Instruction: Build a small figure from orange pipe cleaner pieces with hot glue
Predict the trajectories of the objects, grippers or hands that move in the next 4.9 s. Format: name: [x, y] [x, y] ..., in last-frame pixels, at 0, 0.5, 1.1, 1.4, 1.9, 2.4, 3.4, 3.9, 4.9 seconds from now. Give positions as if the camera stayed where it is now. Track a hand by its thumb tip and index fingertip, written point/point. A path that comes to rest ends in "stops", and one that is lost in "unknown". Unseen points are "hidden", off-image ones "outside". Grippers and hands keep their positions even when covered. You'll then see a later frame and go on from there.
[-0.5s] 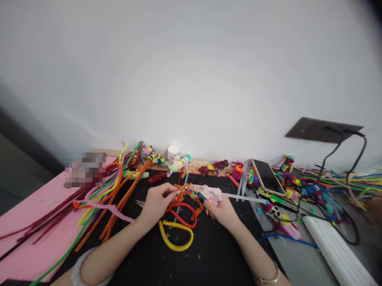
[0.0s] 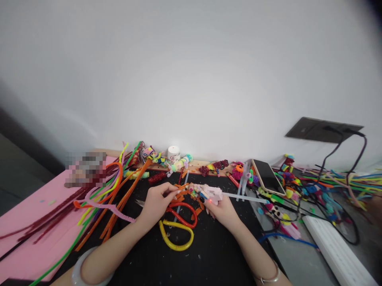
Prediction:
pale pink hot glue gun: [209, 193] [209, 192] [210, 192] [210, 192] [210, 192] [211, 191] [220, 191] [218, 191] [227, 192]
short orange pipe cleaner piece: hidden hidden hidden hidden hidden [201, 204] [201, 204] [201, 204] [203, 195]
right hand: [205, 201]/[201, 203] [205, 201]/[205, 206] [205, 200]/[201, 195] [206, 200]/[201, 197] [206, 199]/[200, 194] [208, 197]/[204, 197] [233, 200]/[224, 188] [224, 190]/[219, 184] [208, 195]/[199, 191]

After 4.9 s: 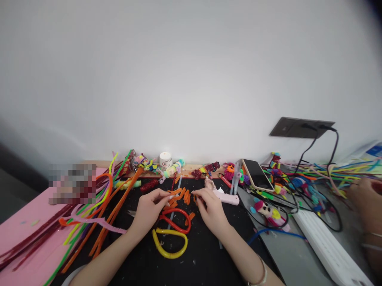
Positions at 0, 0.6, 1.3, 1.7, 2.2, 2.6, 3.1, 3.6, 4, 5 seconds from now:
orange pipe cleaner figure: [175, 192] [175, 192] [177, 195] [177, 196] [178, 197] [180, 199] [181, 200] stops
short orange pipe cleaner piece: [195, 199] [194, 193] [190, 195] [190, 194] [188, 195] [184, 198] [185, 199] [185, 200] [185, 201] hidden
left hand: [172, 196]/[170, 199] [171, 196]/[169, 198] [173, 198]/[171, 200] [173, 199]/[172, 201] [175, 200]/[173, 201] [176, 202]/[175, 203] [176, 203]/[176, 202] [176, 205]/[178, 201] stops
right hand: [200, 198]/[191, 195] [195, 191]/[193, 191] [194, 196]/[190, 193] [195, 196]/[192, 196] [195, 196]/[193, 197] [191, 200]/[189, 202] [191, 200]/[189, 202] [191, 201]/[189, 203] [190, 202]/[188, 204] [186, 206]/[184, 202]

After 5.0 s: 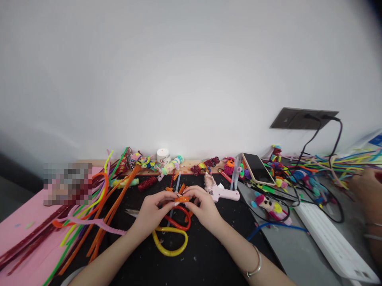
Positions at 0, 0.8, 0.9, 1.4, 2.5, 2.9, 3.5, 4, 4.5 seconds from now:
orange pipe cleaner figure: [181, 199] [182, 201] [182, 201] [182, 201] [180, 204] [179, 202] [180, 205] stops
left hand: [176, 203]/[178, 199] [176, 203]/[179, 196] [176, 203]/[179, 196] [175, 203]/[178, 195] [176, 204]/[179, 207] [176, 205]/[180, 201] [174, 205]/[178, 207] [173, 205]/[177, 208] [176, 207]/[177, 214]
right hand: [186, 202]/[183, 199] [185, 203]/[183, 203] [185, 203]/[183, 204] [185, 203]/[183, 203] [185, 206]/[179, 207] [186, 203]/[180, 204] [186, 205]/[180, 208] [185, 210]/[178, 205] [185, 208]/[182, 213]

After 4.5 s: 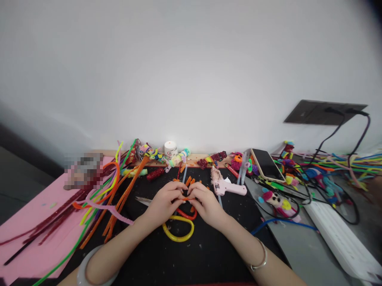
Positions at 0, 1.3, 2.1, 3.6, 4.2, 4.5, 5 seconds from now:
orange pipe cleaner figure: [186, 198] [188, 193] [188, 195] [178, 181] [173, 174] [173, 176] [175, 177]
left hand: [183, 198]/[184, 204] [182, 193]/[184, 196] [182, 193]/[184, 197] [178, 183]/[177, 182] [170, 175]/[172, 175] [170, 174]/[171, 173] [177, 180]/[175, 176]
right hand: [192, 199]/[189, 204] [192, 196]/[189, 195] [192, 197]/[190, 197] [210, 182]/[205, 175] [220, 178]/[215, 173] [228, 186]/[226, 176] [228, 191]/[223, 181]

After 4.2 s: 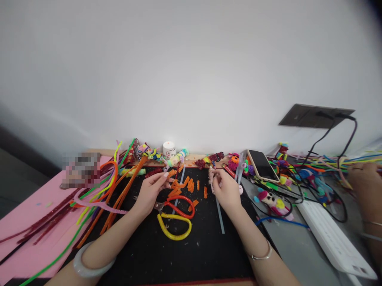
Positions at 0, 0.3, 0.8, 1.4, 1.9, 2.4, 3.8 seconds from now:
pale pink hot glue gun: [215, 180] [216, 182] [216, 183] [212, 178] [203, 187] stops
orange pipe cleaner figure: [171, 174] [171, 175] [173, 177] [176, 180] [177, 184] stops
left hand: [168, 174]/[170, 175] [168, 174]/[169, 173] [175, 179]/[173, 175] [176, 184]/[177, 180] [175, 187]/[179, 181] [176, 186]/[179, 181] [175, 187]/[177, 185]
right hand: [217, 178]/[213, 173] [225, 186]/[223, 176] [224, 191]/[220, 181] [210, 186]/[204, 181] [200, 196]/[202, 200] [198, 196]/[199, 200] [198, 196]/[196, 197]

